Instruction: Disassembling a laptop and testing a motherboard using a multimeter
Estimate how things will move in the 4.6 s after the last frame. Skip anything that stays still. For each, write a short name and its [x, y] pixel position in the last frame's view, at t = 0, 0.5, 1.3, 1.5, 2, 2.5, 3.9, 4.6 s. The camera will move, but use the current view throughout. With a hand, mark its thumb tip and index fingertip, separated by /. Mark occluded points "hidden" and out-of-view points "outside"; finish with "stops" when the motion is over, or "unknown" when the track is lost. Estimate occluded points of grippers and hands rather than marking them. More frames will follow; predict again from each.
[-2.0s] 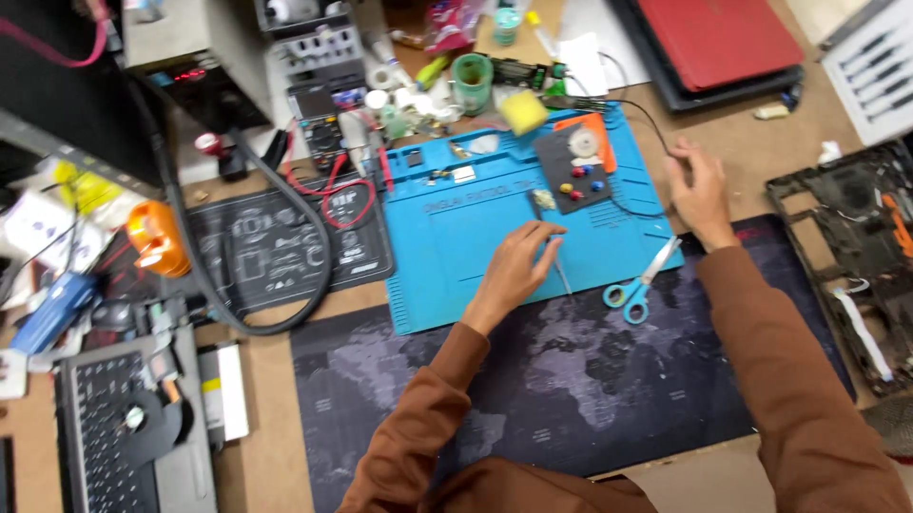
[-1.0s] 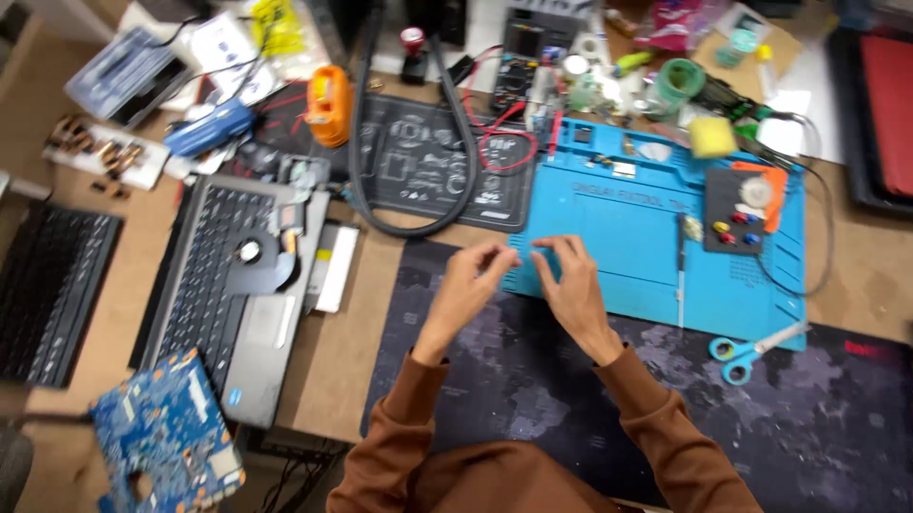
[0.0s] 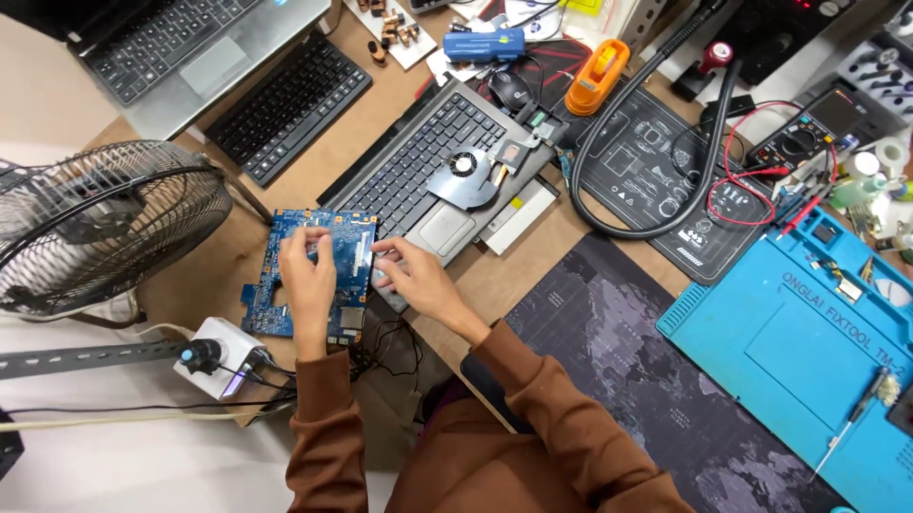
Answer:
blue laptop motherboard: [317, 274] [323, 274] [325, 274] [333, 271] [391, 232] [536, 199] [724, 299] [831, 332]
left hand: [323, 238]/[326, 234] [298, 256]/[252, 253] [294, 257]/[272, 256] [292, 251]/[274, 254] [337, 221]/[326, 206] [471, 179]/[461, 134] [736, 246]/[736, 227] [828, 320]/[829, 270]
right hand: [380, 264]/[371, 247] [354, 292]/[355, 268] [359, 286]/[371, 246] [361, 275]/[384, 241] [444, 240]/[456, 207] [592, 233]/[599, 204] [802, 352]/[812, 331] [812, 412]/[816, 357]

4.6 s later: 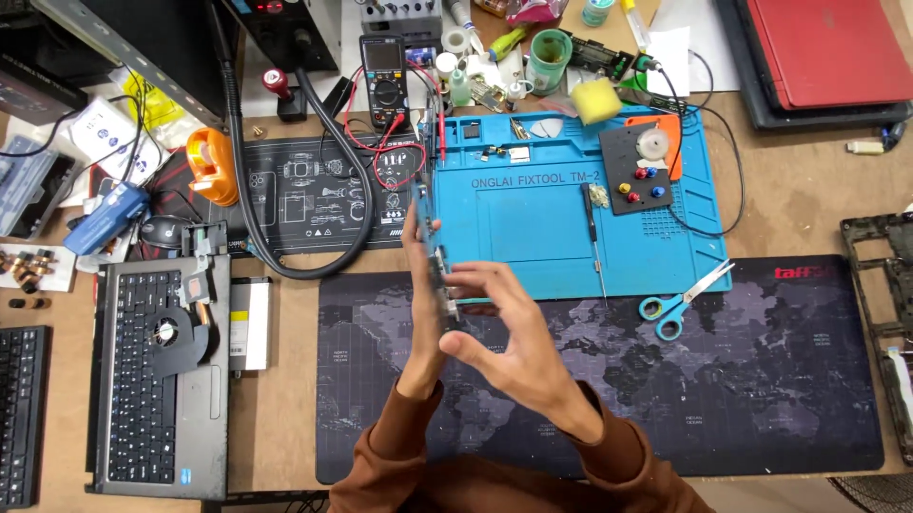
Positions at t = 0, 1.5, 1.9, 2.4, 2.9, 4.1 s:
blue laptop motherboard: [432, 254] [474, 258] stops
red multimeter probe: [441, 134] [441, 134] [441, 134] [441, 134] [441, 134] [387, 88]
left hand: [417, 251]/[411, 201] [468, 234]/[479, 218] [480, 235]/[477, 221] [475, 249]/[479, 236] [394, 170]/[404, 161] [394, 150]/[402, 141]
right hand: [437, 341]/[442, 278] [533, 273]/[543, 267] [531, 272]/[542, 267] [537, 272]/[550, 255] [459, 181]/[465, 172] [376, 99]/[373, 81]

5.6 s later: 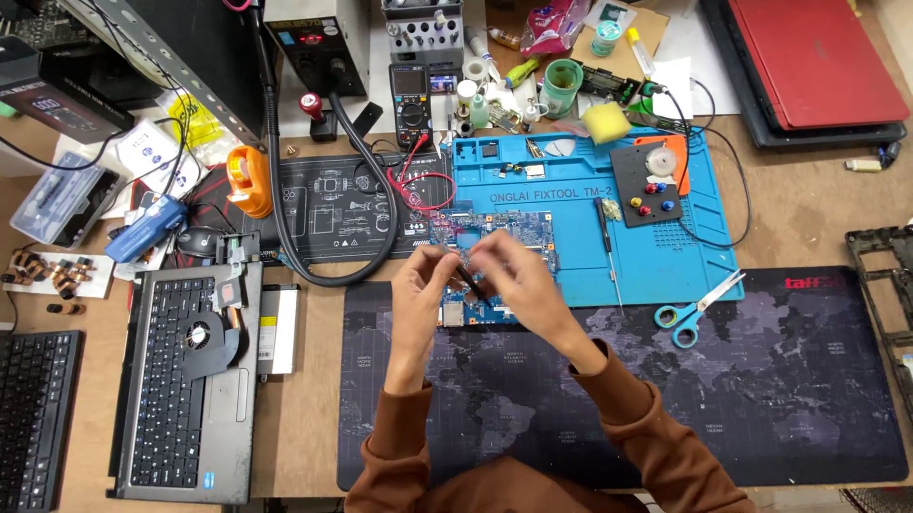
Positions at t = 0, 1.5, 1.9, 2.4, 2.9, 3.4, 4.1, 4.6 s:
black multimeter probe: [469, 281] [465, 199] [470, 200] stops
left hand: [458, 254]/[461, 258] [482, 203]/[474, 198] [484, 203]/[481, 200] [489, 204]/[487, 200] [489, 203]/[489, 202] stops
right hand: [472, 260]/[465, 260] [528, 215]/[526, 205] [527, 220]/[526, 218] stops

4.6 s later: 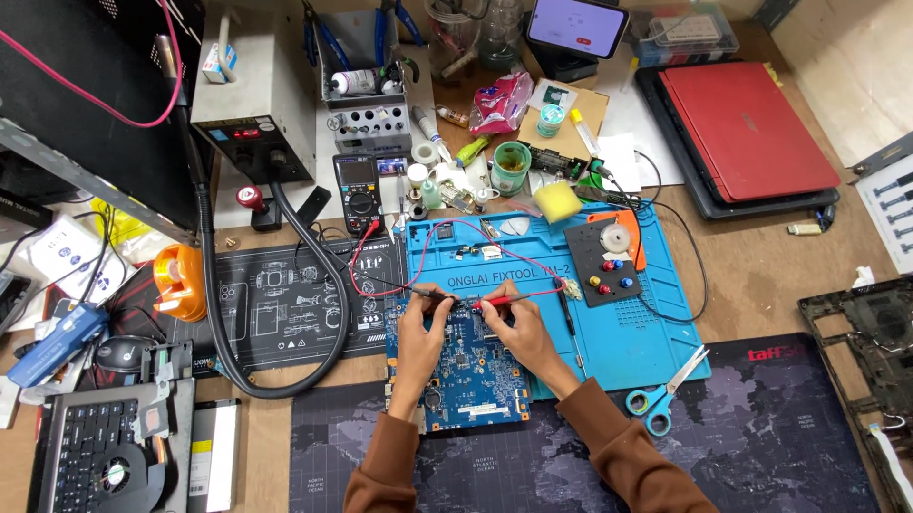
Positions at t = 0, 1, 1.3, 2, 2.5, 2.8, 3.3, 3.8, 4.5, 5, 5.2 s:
red multimeter probe: [496, 301] [489, 297] [488, 280] [497, 307] [496, 304] [496, 304] [496, 303] [495, 305] [493, 307] [480, 342] [478, 343]
black multimeter probe: [429, 294] [425, 294] [423, 295] [423, 294] [427, 296] [426, 296] [427, 296] [428, 296] [414, 302] [405, 346] [404, 344]
left hand: [446, 297]/[448, 298] [442, 298]/[444, 299] [443, 301]/[444, 299] [440, 297]/[440, 296] [443, 299]/[442, 298] [443, 299]/[443, 298] [445, 299]/[443, 298] [445, 299]/[446, 299] [428, 305]/[427, 304] [423, 345]/[419, 343] [424, 343]/[419, 342]
right hand: [484, 303]/[483, 303] [481, 301]/[481, 302] [472, 283]/[474, 290] [487, 307]/[486, 311] [483, 306]/[483, 307] [483, 305]/[482, 306] [483, 304]/[483, 307] [481, 308]/[482, 308] [478, 311]/[480, 310] [464, 343]/[467, 341] [460, 342]/[463, 341]

